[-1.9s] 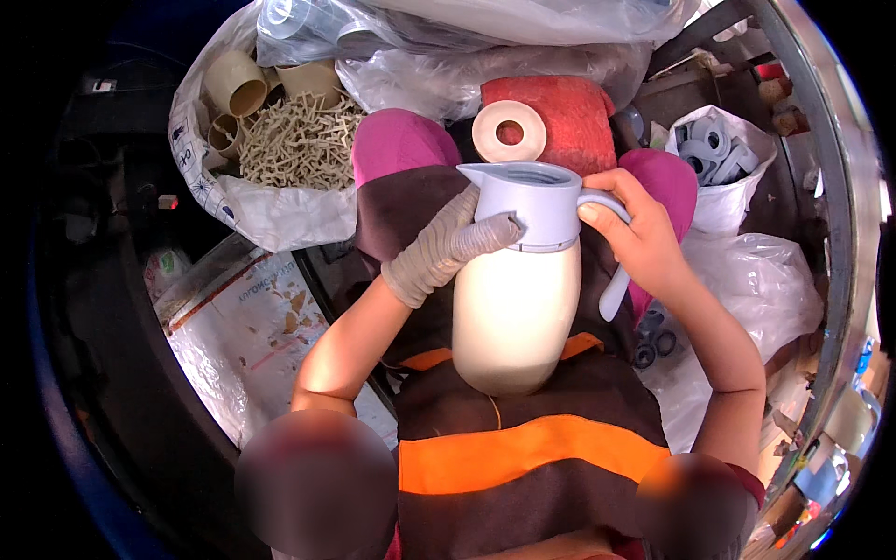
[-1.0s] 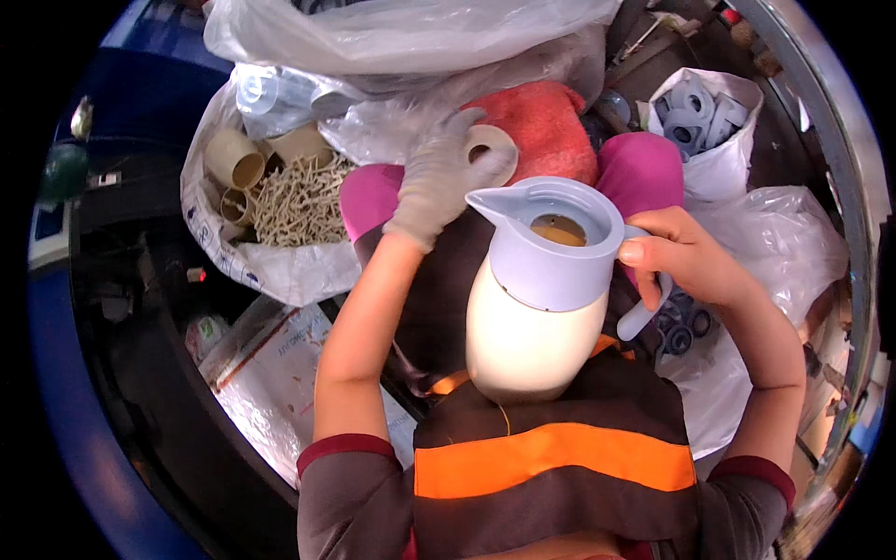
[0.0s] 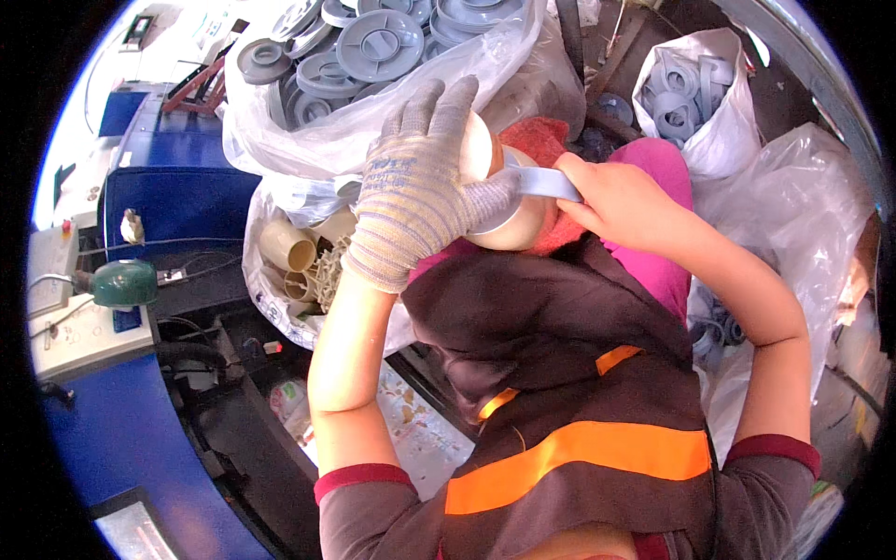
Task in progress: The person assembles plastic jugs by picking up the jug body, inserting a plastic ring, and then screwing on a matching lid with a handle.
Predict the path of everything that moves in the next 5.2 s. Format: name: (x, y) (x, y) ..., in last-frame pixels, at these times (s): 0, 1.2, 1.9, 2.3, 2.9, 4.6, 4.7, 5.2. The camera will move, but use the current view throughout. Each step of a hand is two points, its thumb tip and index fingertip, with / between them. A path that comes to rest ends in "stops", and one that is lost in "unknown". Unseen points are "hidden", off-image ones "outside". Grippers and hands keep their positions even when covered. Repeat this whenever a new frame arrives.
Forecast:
cream plastic jug body: (510, 227) (541, 202) (447, 278) (413, 268) (389, 248) hidden hidden hidden
gray jug top with spout and handle: (512, 189) (573, 115) (409, 225) (362, 291) (373, 284) hidden hidden hidden
cream and brown ring-shaped block: (476, 151) (438, 192) (482, 201) stops
round gray screw-on cap: (381, 46) (381, 46) (381, 46) (384, 50) (486, 192) hidden (785, 46) hidden
left hand: (493, 175)/(460, 87) (460, 197)/(428, 150) (431, 230)/(432, 214) (336, 282)/(362, 269) (348, 274)/(374, 251) (411, 204)/(429, 192) (471, 219)/(485, 213) (399, 262)/(414, 253)
right hand: (564, 206)/(566, 178) (650, 172)/(648, 163) (476, 122)/(473, 113) (377, 56)/(375, 28) (518, 216)/(471, 158) unknown

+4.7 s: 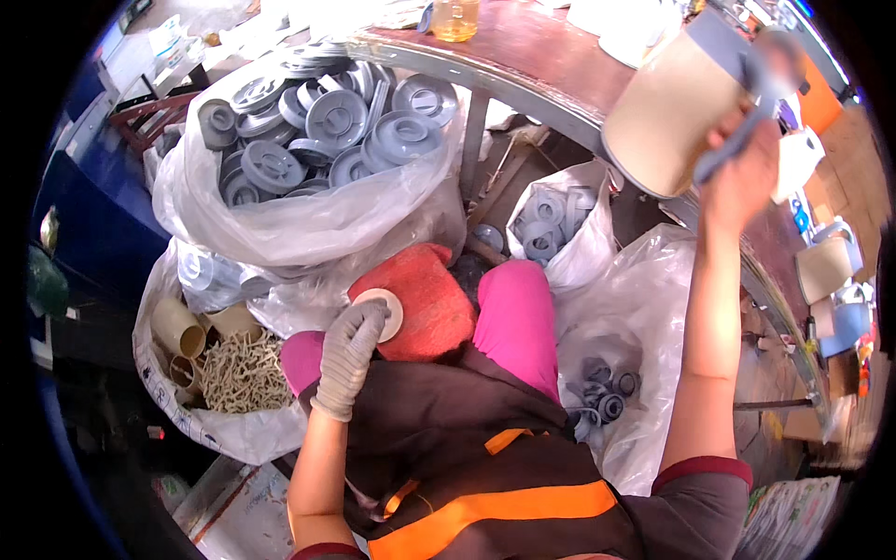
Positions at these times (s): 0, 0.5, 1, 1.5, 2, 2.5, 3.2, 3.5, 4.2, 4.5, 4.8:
cream plastic jug body: (672, 119) (633, 37) stops
cream plastic jug body: hidden hidden hidden (264, 516) (271, 509) (320, 403) (420, 445) (418, 445) (434, 431) (449, 426) (462, 421)
cream plastic sprue stick: hidden hidden hidden hidden (236, 474) (334, 390) (386, 395) (339, 394) hidden hidden hidden
left hand: (379, 320)/(388, 318) (305, 357)/(316, 352) (283, 416)/(297, 413) (266, 511)/(237, 519) (264, 536)/(265, 531) (264, 443)/(268, 434) (382, 409)/(380, 383) (314, 400)/(322, 390) (388, 381)/(400, 364) (408, 370)/(418, 357) (429, 360)/(436, 350)
right hand: (763, 125)/(735, 104) (526, 175)/(525, 153) (431, 263)/(422, 256) (440, 280)/(433, 272) (428, 290)/(420, 283) (375, 436)/(339, 382) (428, 422)/(419, 382) (450, 422)/(447, 385) (574, 339)/(573, 345) (582, 424)/(580, 421) (578, 436)/(578, 431)

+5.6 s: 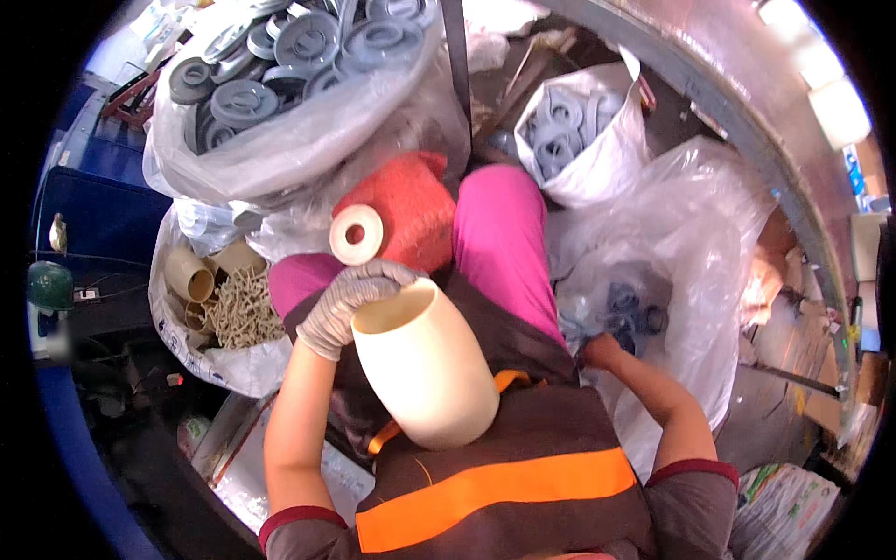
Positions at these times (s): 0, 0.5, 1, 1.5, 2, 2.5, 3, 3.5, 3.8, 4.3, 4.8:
cream plastic jug body: (424, 364) (390, 374) (361, 419) (385, 374) (356, 371) (343, 370) (316, 375) (322, 374) (284, 377) (272, 387) (263, 397)
gray jug top with spout and handle: (577, 330) (627, 323) (311, 296) (339, 232) (363, 204) (296, 264) (344, 251) (354, 229) (212, 318) (204, 340) (214, 351)
left hand: (393, 289)/(410, 282) (395, 284)/(414, 279) (431, 305)/(464, 256) (402, 278)/(430, 257) (398, 289)/(417, 281) (390, 294)/(403, 286) (387, 297)/(401, 283) (387, 294)/(403, 291) (328, 261)/(369, 249) (301, 276)/(357, 252) (323, 327)/(360, 277)
right hand: (588, 363)/(591, 360) (644, 305)/(644, 307) (393, 159)/(408, 174) (451, 283)/(465, 232) (516, 219)/(511, 205) (486, 260)/(486, 216) (500, 239)/(502, 204) (504, 201)/(490, 206) (419, 229)/(416, 235) (390, 251)/(403, 244) (401, 275)/(403, 259)

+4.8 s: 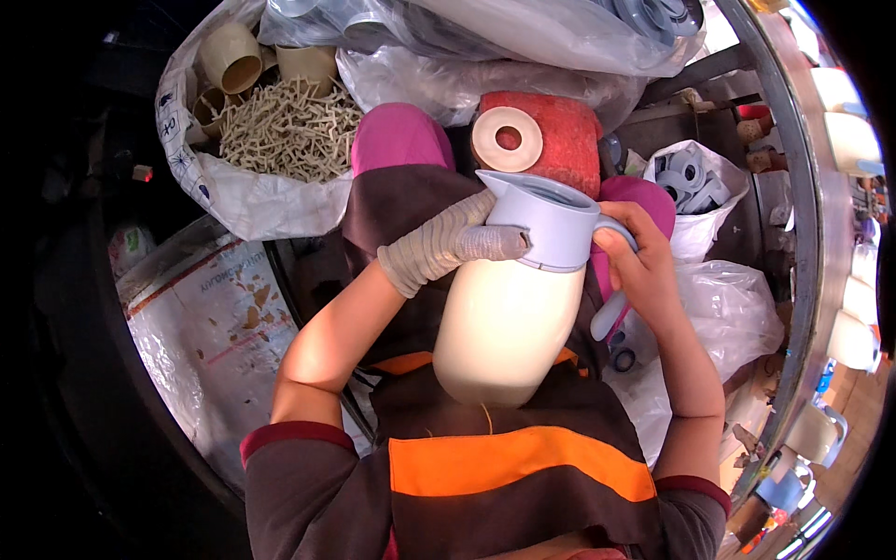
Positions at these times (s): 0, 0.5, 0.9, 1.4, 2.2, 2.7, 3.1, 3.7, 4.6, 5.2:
cream and brown ring-shaped block: (507, 139) (507, 139) (510, 137) (636, 102) (650, 128) (637, 125) (654, 132) (591, 87) (524, 132) (524, 132)
cream plastic jug body: (507, 328) (573, 325) (759, 226) (697, 189) (650, 201) (663, 229) (663, 229) (619, 182) (654, 224) (535, 165)
gray jug top with spout and handle: (542, 221) (625, 244) (799, 209) (810, 207) (755, 211) (772, 261) (772, 261) (706, 128) (687, 108) (434, 70)
left hand: (530, 241)/(554, 203) (526, 177)/(534, 157) (526, 155)/(526, 105) (641, 132)/(665, 73) (661, 152)/(689, 99) (640, 149)/(679, 91) (657, 162)/(695, 107) (613, 117)/(618, 26) (554, 197)/(536, 180) (376, 111)/(414, 112)
right hand: (597, 233)/(594, 216) (633, 257)/(633, 289) (745, 256)/(716, 248) (604, 171)/(614, 140) (599, 197)/(618, 186) (715, 330)/(726, 319) unknown

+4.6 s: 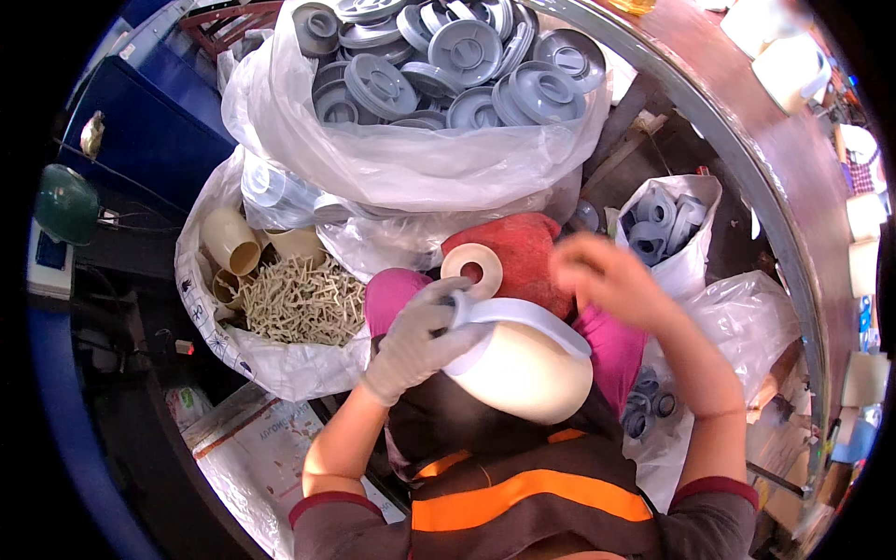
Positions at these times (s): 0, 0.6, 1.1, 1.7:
cream plastic jug body: (524, 371) (453, 331) (446, 308) (465, 345)
gray jug top with spout and handle: (459, 330) (349, 307) (349, 328) (376, 354)
round gray screw-on cap: (546, 91) (539, 98) (541, 115) (562, 312)
left hand: (487, 339)/(477, 324) (342, 309)/(375, 290) (333, 313)/(363, 300) (357, 311)/(387, 293)
right hand: (558, 276)/(554, 264) (597, 94)/(581, 101) (535, 121)/(551, 91) (566, 348)/(571, 268)

